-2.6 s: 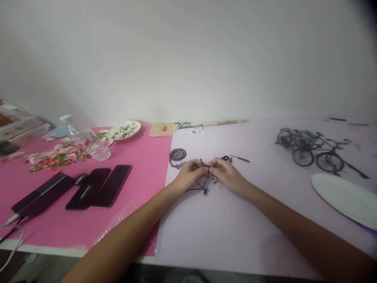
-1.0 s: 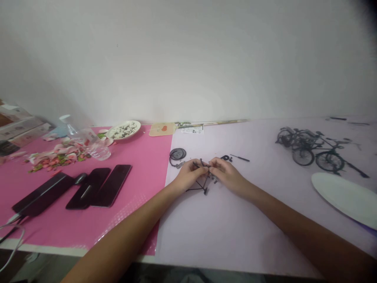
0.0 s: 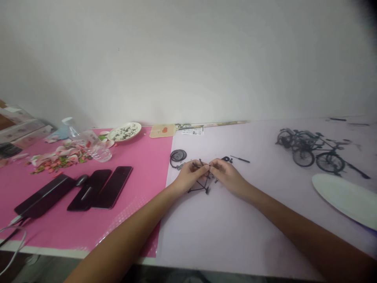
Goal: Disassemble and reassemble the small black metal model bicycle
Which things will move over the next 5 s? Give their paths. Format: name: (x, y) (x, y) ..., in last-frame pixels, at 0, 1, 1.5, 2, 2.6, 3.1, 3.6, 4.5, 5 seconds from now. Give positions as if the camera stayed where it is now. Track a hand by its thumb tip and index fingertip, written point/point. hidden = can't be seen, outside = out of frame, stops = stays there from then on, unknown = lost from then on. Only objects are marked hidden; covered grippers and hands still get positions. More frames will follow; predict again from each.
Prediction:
left hand: (210, 166)/(205, 170) (211, 166)/(206, 171) (211, 168)/(208, 169) (209, 165)/(206, 164) (209, 167)/(207, 165) (210, 165)/(207, 162) stops
right hand: (209, 167)/(210, 170) (213, 163)/(213, 165) (213, 163)/(212, 164) (210, 165)/(210, 166) (211, 164)/(211, 165) (211, 163)/(211, 164) (212, 164)/(211, 165) (211, 163)/(210, 163) (211, 161)/(209, 162)

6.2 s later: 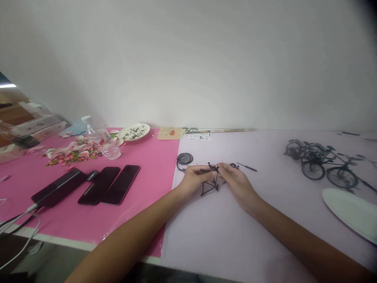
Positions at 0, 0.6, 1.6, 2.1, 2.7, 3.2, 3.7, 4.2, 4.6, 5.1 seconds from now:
small black-handled screwdriver: (247, 167) (247, 167) (247, 167) (246, 166) (244, 165) (235, 160) (229, 167) stops
right hand: (219, 167)/(215, 167) (218, 168)/(217, 168) (217, 168)/(216, 171) (224, 161)/(222, 163) (247, 163)/(247, 167) (232, 157)/(232, 159) (230, 164)/(227, 167) (230, 163)/(227, 167) (232, 163)/(226, 167) (229, 163)/(225, 168)

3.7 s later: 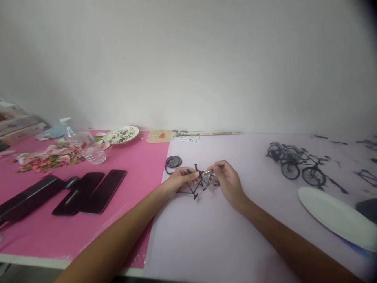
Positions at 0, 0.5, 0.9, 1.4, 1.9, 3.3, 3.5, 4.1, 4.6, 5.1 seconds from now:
right hand: (215, 166)/(213, 169) (215, 166)/(213, 170) (217, 166)/(212, 170) (215, 165)/(211, 171) (213, 166)/(213, 175) (212, 171)/(211, 175) (211, 170)/(213, 175) (211, 169)/(217, 175) (211, 168)/(219, 179) (212, 168)/(220, 182)

